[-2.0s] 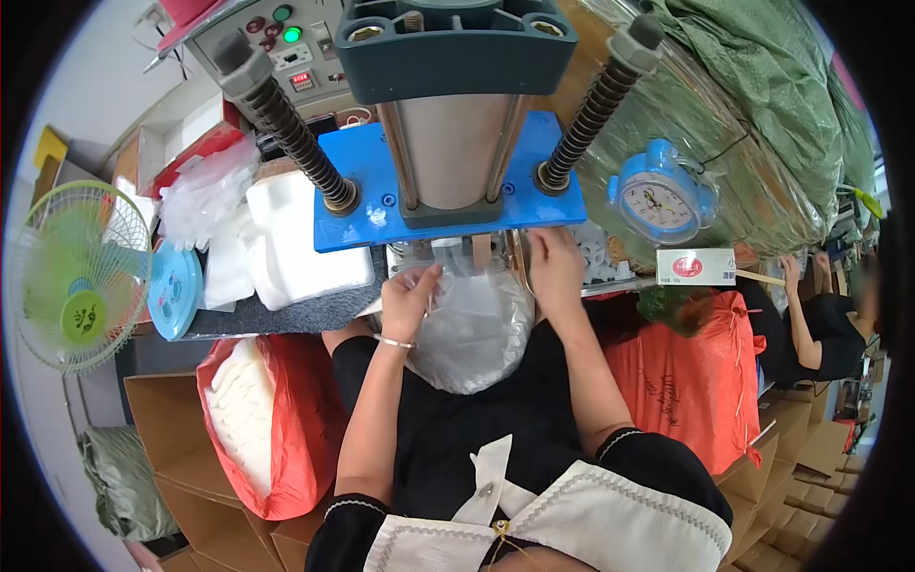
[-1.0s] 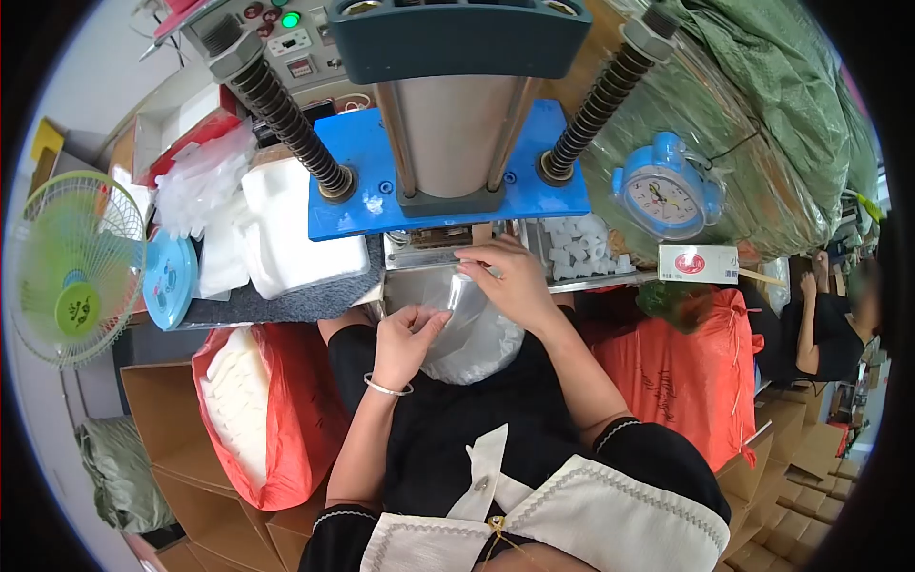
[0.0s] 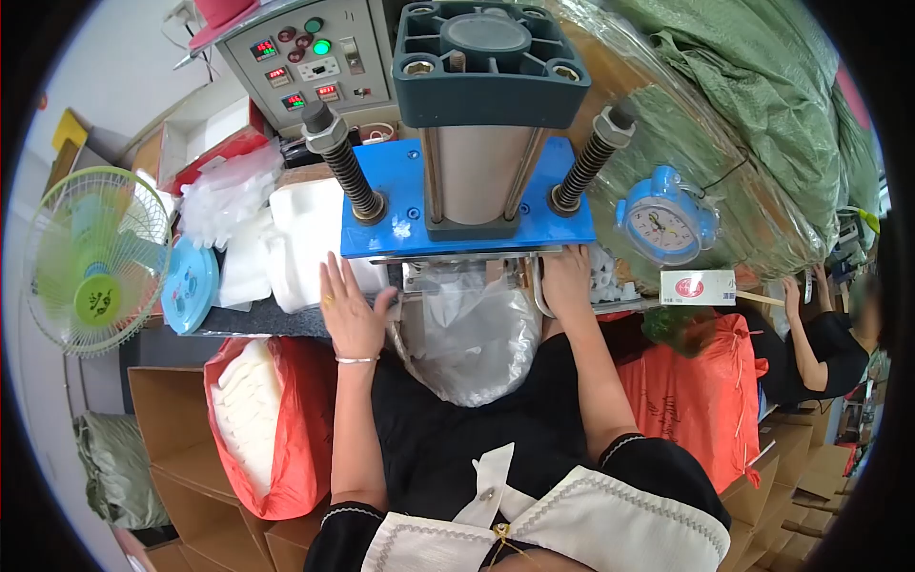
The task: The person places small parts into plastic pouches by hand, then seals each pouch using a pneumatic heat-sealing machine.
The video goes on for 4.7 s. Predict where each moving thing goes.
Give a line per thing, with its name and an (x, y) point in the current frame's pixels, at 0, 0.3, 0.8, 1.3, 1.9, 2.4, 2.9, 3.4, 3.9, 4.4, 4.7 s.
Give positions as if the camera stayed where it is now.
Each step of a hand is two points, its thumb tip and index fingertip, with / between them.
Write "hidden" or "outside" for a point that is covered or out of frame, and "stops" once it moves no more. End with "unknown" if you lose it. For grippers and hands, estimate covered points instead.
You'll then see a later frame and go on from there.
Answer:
clear plastic pouch: hidden (371, 310) (468, 328) (470, 302) (453, 284) hidden hidden hidden hidden hidden hidden
clear plastic pouch: hidden hidden hidden hidden (449, 329) (465, 306) (462, 296) hidden hidden hidden hidden
clear plastic pouch: hidden hidden hidden hidden hidden hidden (366, 290) (458, 319) (476, 329) (466, 298) (461, 296)
white plastic spout: hidden (561, 262) (469, 297) hidden hidden hidden hidden hidden hidden hidden hidden
white plastic spout: hidden hidden hidden hidden (490, 289) (461, 264) hidden hidden hidden hidden hidden
left hand: (388, 288)/(343, 259) (382, 323)/(375, 324) (461, 333)/(456, 338) (444, 294)/(434, 297) (445, 344)/(434, 345) (447, 291)/(447, 302) (405, 326)/(383, 299) (452, 335)/(443, 343) (467, 330)/(466, 333) (432, 285)/(416, 282) (391, 330)/(386, 313)
right hand: (545, 263)/(545, 253) (558, 270)/(555, 264) (477, 290)/(470, 288) (554, 275)/(546, 262) (501, 291)/(490, 272) (540, 259)/(540, 248) (558, 256)/(564, 243) (485, 285)/(483, 270) (474, 288)/(475, 278) (547, 269)/(547, 264) (550, 271)/(553, 257)

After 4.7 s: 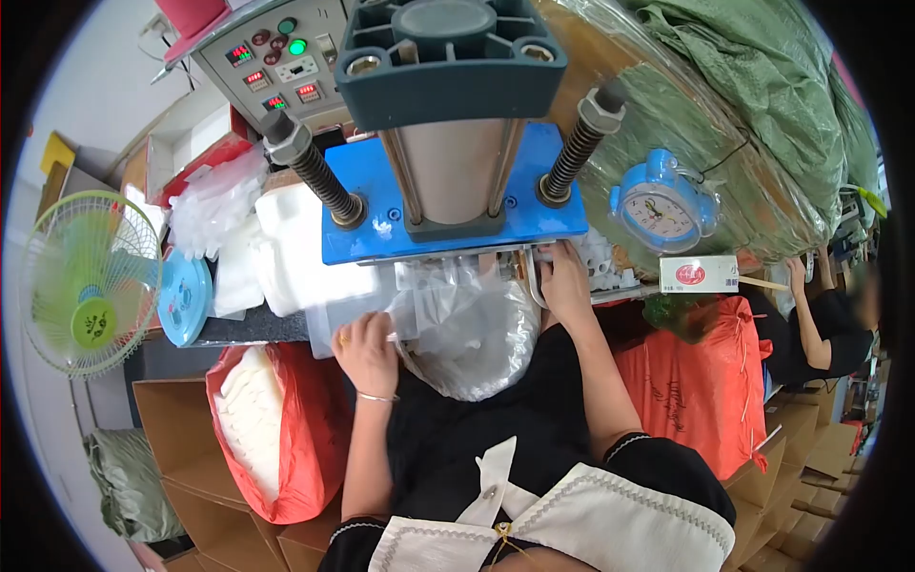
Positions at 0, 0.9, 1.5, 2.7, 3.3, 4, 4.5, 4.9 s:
clear plastic pouch: (355, 312) (466, 306) (454, 291) hidden hidden hidden hidden hidden
clear plastic pouch: hidden hidden (353, 311) (451, 293) hidden hidden hidden hidden
clear plastic pouch: hidden hidden hidden hidden (456, 326) (458, 296) (458, 296) hidden
clear plastic pouch: hidden hidden hidden hidden hidden hidden (347, 311) (396, 341)
left hand: (386, 330)/(379, 313) (447, 302)/(450, 315) (396, 331)/(376, 311) (380, 283)/(334, 261) (446, 334)/(443, 334) (418, 283)/(396, 282) (368, 315)/(366, 315) (430, 335)/(421, 338)
right hand: (545, 261)/(548, 247) (507, 268)/(506, 255) (555, 251)/(564, 239) (548, 270)/(550, 249) (474, 298)/(468, 291) (550, 251)/(547, 238) (558, 271)/(552, 252) (546, 263)/(543, 251)

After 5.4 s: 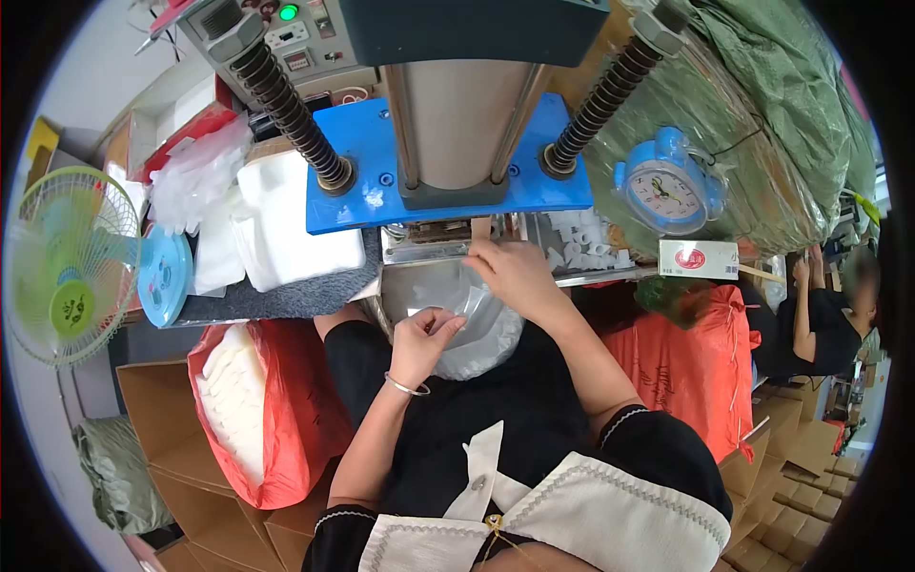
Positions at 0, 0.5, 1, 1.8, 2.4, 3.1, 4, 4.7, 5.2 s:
clear plastic pouch: (456, 300) (448, 296) (453, 283) (441, 270) hidden hidden hidden hidden hidden
clear plastic pouch: hidden hidden hidden (334, 290) (453, 306) (461, 301) (441, 278) hidden hidden
clear plastic pouch: hidden hidden hidden hidden hidden hidden (336, 296) (452, 278) (443, 274)
white plastic spout: hidden (465, 271) (454, 239) hidden hidden hidden hidden hidden hidden
white plastic spout: hidden hidden hidden (562, 223) (463, 260) (460, 266) hidden hidden hidden
white plastic spout: hidden hidden hidden hidden hidden hidden (534, 243) (443, 233) hidden
left hand: (461, 319)/(451, 326) (463, 317)/(462, 319) (441, 278)/(445, 293) (378, 306)/(364, 292) (449, 299)/(447, 301) (454, 295)/(452, 303) (356, 305)/(350, 307) (436, 270)/(440, 280) (388, 298)/(353, 264)
right hand: (469, 260)/(478, 255) (463, 265)/(474, 259) (544, 256)/(545, 243) (562, 236)/(570, 220) (468, 254)/(462, 242) (464, 263)/(461, 250) (537, 249)/(537, 231) (521, 232)/(519, 222) (546, 229)/(545, 214)

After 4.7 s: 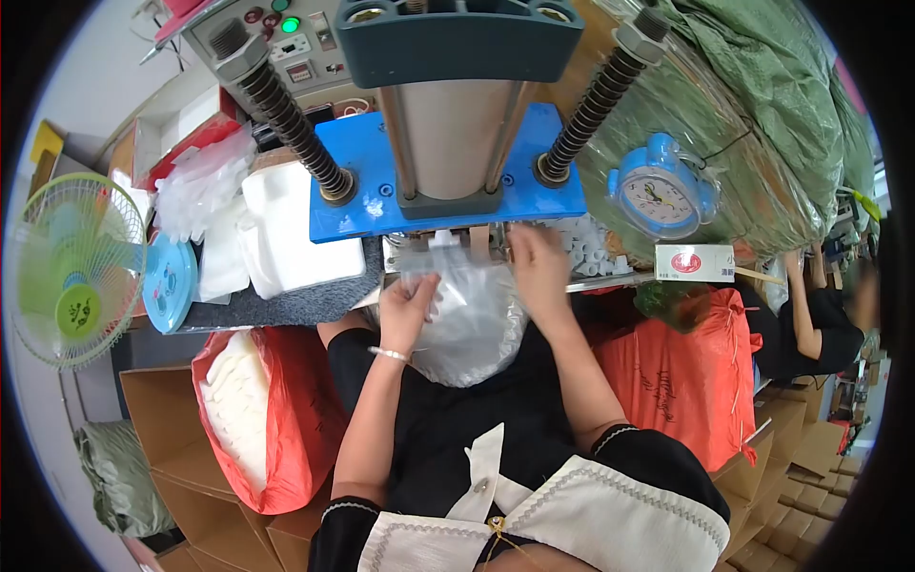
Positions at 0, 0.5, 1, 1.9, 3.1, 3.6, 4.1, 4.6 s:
clear plastic pouch: hidden (333, 272) (446, 303) (446, 278) hidden hidden hidden hidden
clear plastic pouch: hidden hidden hidden (311, 243) (450, 279) (443, 270) hidden hidden
clear plastic pouch: hidden hidden hidden hidden hidden (360, 310) (449, 302) (456, 305)
white plastic spout: hidden hidden hidden hidden hidden (510, 260) (462, 272) (459, 281)
left hand: (436, 278)/(440, 288) (389, 306)/(355, 272) (438, 326)/(427, 324) (377, 255)/(328, 237) (437, 264)/(429, 272) (382, 315)/(372, 316) (455, 306)/(453, 306) (454, 309)/(452, 311)
right hand: (519, 240)/(517, 230) (544, 236)/(543, 221) (499, 271)/(490, 265) (544, 231)/(544, 219) (547, 233)/(550, 226) (511, 263)/(514, 248) (461, 265)/(462, 253) (460, 268)/(461, 258)

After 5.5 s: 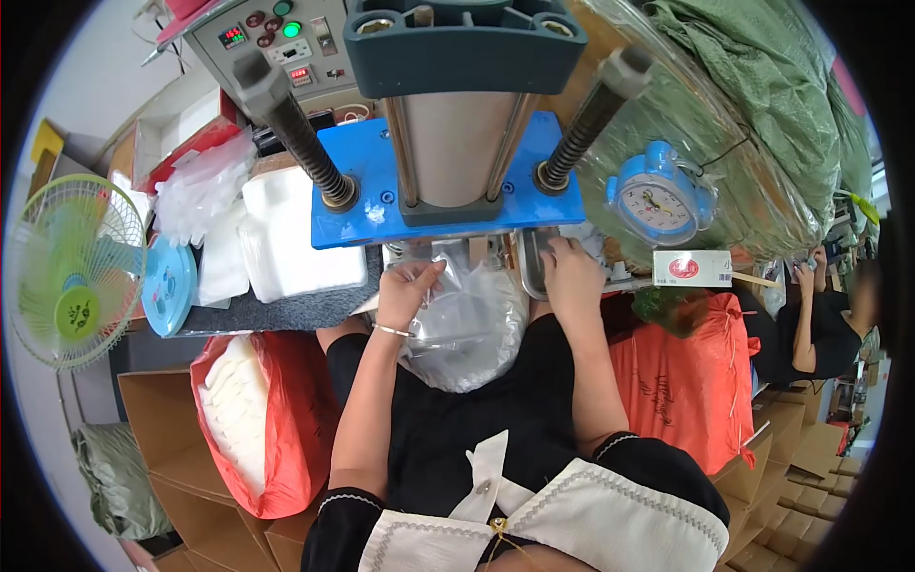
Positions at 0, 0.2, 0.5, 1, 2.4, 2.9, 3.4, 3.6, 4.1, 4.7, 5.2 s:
clear plastic pouch: hidden hidden (336, 305) (453, 316) hidden hidden hidden hidden hidden hidden hidden
clear plastic pouch: hidden hidden hidden hidden (447, 312) (455, 284) (442, 284) (442, 284) hidden hidden hidden
clear plastic pouch: hidden hidden hidden hidden hidden hidden (330, 296) (335, 301) (355, 301) (457, 310) (445, 276)
white plastic spout: hidden hidden hidden hidden hidden hidden hidden hidden (536, 246) (461, 275) hidden
left hand: (441, 265)/(439, 278) (422, 279)/(400, 273) (372, 319)/(361, 308) (440, 315)/(439, 319) (445, 321)/(444, 326) (431, 276)/(424, 279) (370, 311)/(365, 298) (362, 302)/(363, 296) (375, 303)/(371, 308) (452, 313)/(452, 315) (386, 262)/(347, 248)
right hand: (547, 254)/(552, 248) (539, 259)/(542, 253) (539, 246)/(544, 234) (459, 277)/(447, 263) (457, 280)/(445, 274) (548, 241)/(548, 229) (540, 238)/(544, 222) (541, 231)/(547, 218) (540, 251)/(541, 245) (471, 270)/(469, 262) (534, 251)/(539, 240)

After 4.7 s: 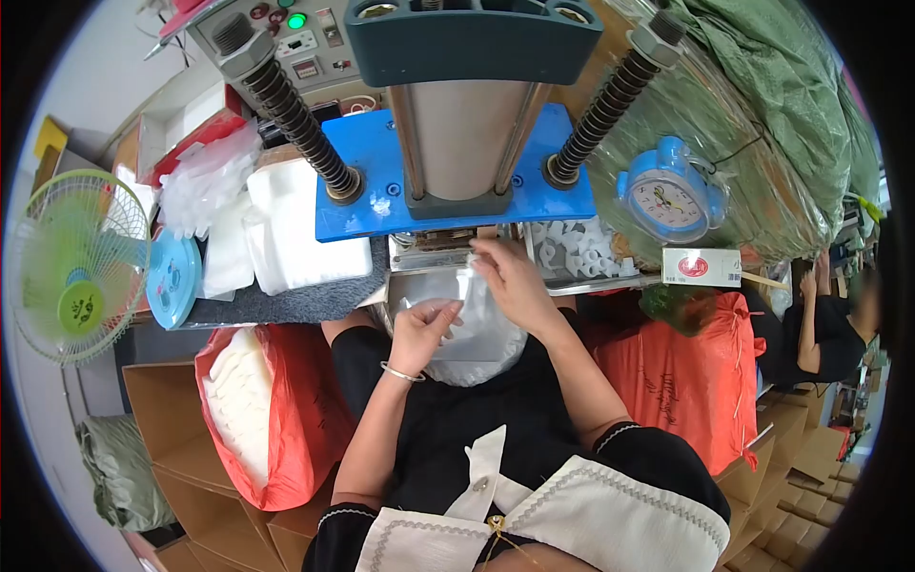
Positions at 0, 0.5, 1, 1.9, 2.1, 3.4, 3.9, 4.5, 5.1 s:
clear plastic pouch: (463, 306) (452, 271) (452, 271) hidden hidden hidden hidden hidden hidden
clear plastic pouch: hidden hidden (436, 306) (452, 278) (452, 278) hidden hidden hidden hidden
clear plastic pouch: hidden hidden hidden hidden (343, 299) (453, 276) hidden hidden hidden
clear plastic pouch: hidden hidden hidden hidden hidden (342, 291) (457, 308) (457, 281) (453, 278)
left hand: (458, 307)/(459, 309) (392, 255)/(353, 240) (425, 325)/(417, 322) (384, 268)/(341, 248) (365, 316)/(357, 304) (373, 310)/(373, 297) (457, 314)/(452, 317) (439, 261)/(443, 272) (384, 308)/(371, 291)
right hand: (478, 264)/(476, 255) (542, 245)/(547, 234) (512, 269)/(500, 252) (550, 245)/(546, 231) (543, 252)/(546, 245) (547, 226)/(548, 216) (470, 280)/(464, 271) (530, 239)/(530, 225) (542, 240)/(541, 225)

